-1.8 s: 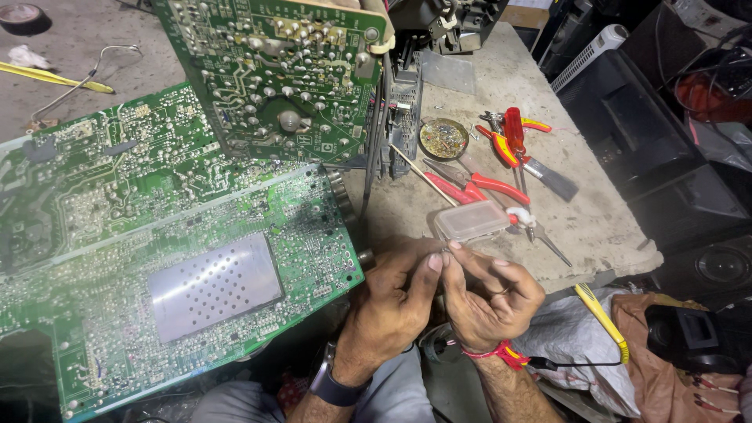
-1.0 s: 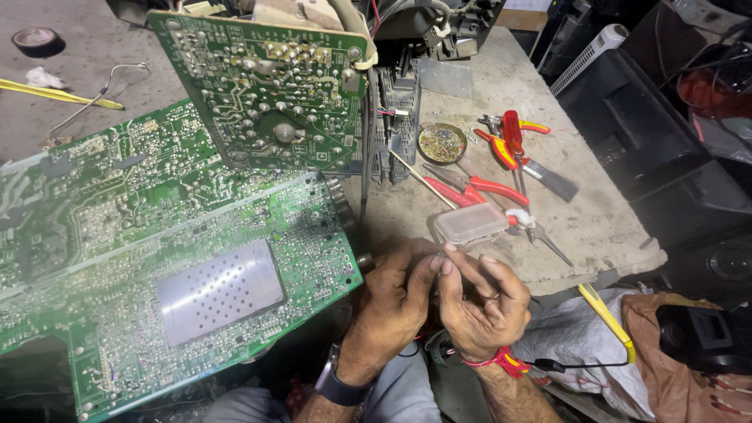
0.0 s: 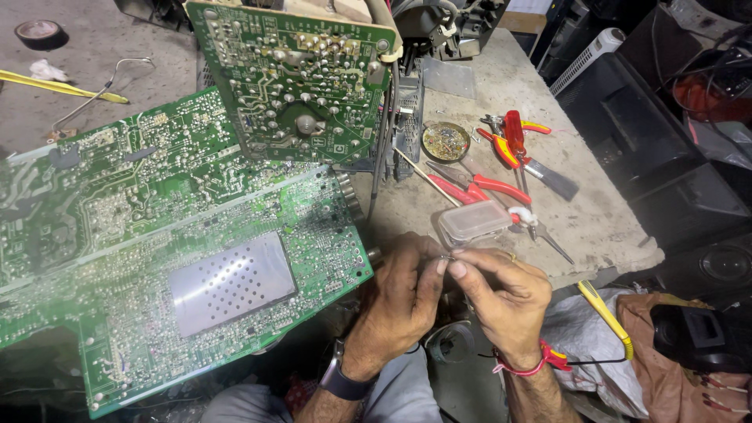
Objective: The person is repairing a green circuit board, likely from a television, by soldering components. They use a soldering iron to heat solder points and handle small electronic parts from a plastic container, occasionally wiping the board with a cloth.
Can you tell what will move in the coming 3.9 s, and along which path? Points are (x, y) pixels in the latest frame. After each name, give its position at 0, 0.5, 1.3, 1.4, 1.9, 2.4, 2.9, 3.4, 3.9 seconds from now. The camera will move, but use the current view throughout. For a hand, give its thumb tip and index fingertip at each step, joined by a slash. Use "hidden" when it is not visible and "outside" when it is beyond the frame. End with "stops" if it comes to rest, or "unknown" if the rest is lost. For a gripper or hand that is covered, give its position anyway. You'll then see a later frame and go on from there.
left hand: (440, 262)/(436, 256) (448, 265)/(447, 260) (455, 272)/(457, 261) (453, 272)/(458, 262) (449, 268)/(454, 259) (451, 268)/(451, 260) (447, 266)/(450, 259) (442, 260)/(450, 254) (446, 259)/(449, 255)

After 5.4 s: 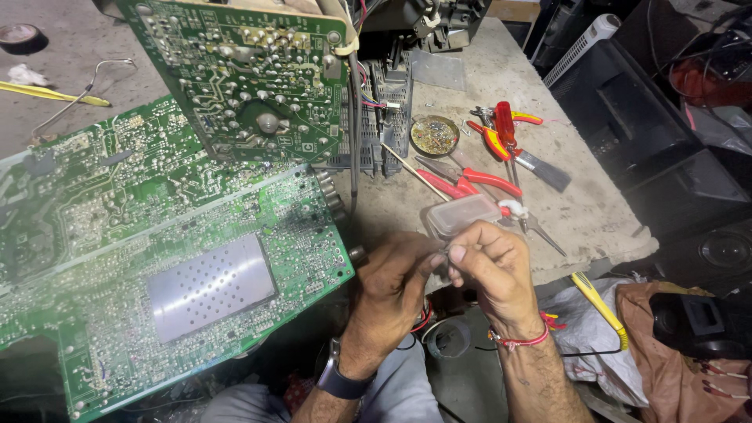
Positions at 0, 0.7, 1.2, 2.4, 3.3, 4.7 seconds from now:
small electronic component with thin wire leads: (444, 251) (448, 267) (436, 276) (407, 348) (404, 354) (402, 367)
left hand: (436, 257)/(438, 245) (442, 269)/(444, 262) (430, 278)/(432, 274) (399, 354)/(404, 344) (392, 365)/(392, 362) (398, 378)/(393, 370)
right hand: (459, 250)/(456, 255) (461, 263)/(459, 268) (471, 277)/(470, 284) (477, 258)/(474, 248) (432, 351)/(425, 354) (537, 212)/(541, 208)

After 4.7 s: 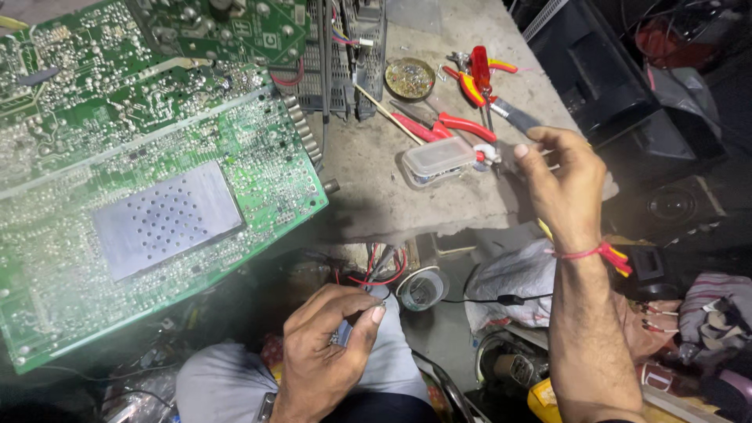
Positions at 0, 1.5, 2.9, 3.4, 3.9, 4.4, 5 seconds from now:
small electronic component with thin wire leads: (383, 298) (388, 311) (389, 298) (384, 297) (388, 289) (392, 277) (412, 259)
small white cotton wad: (486, 154) (425, 263) (414, 295) (408, 291) (451, 268) (455, 255) (458, 241)
left hand: (379, 310)/(374, 302) (383, 320)/(380, 311) (386, 307)/(380, 297) (378, 303)/(376, 296) (377, 299)/(375, 294) (385, 285)/(383, 280) (406, 264)/(399, 256)
right hand: (521, 148)/(525, 145) (432, 267)/(417, 279) (421, 294)/(414, 280) (409, 290)/(408, 280) (452, 268)/(458, 259) (454, 200)/(449, 184) (444, 237)/(435, 239)

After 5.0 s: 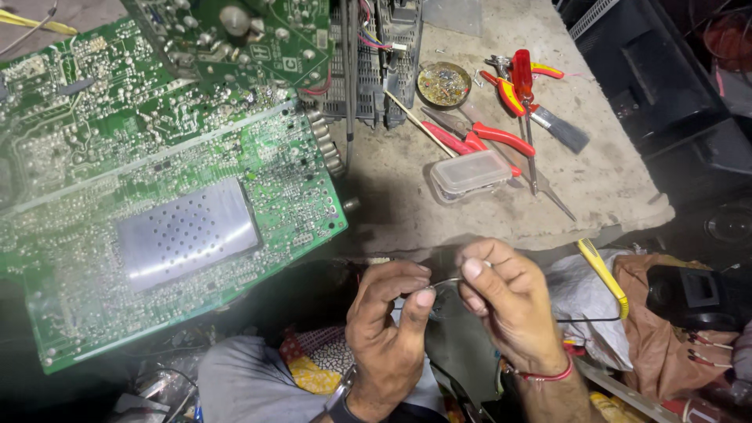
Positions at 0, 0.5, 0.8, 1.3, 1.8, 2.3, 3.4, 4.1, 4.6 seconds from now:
small electronic component with thin wire leads: (435, 284) (424, 288) (416, 297) (402, 302) (397, 300) (401, 321) (396, 318) (382, 310) (374, 301)
small white cotton wad: (484, 266) (471, 278) (463, 285) (451, 298) (416, 306) (413, 320) (410, 319) (484, 259) (553, 173)
left hand: (429, 291)/(422, 282) (415, 293)/(418, 287) (402, 302)/(405, 294) (380, 297)/(385, 298) (389, 302)/(388, 302) (396, 319)/(392, 309) (395, 314)/(391, 311) (370, 310)/(388, 314) (369, 307)/(390, 314)
right hand: (470, 263)/(460, 263) (441, 291)/(428, 296) (429, 296)/(430, 307) (428, 300)/(425, 289) (419, 317)/(421, 287) (413, 319)/(409, 322) (408, 322)/(412, 311) (497, 266)/(493, 258) (578, 166)/(591, 157)

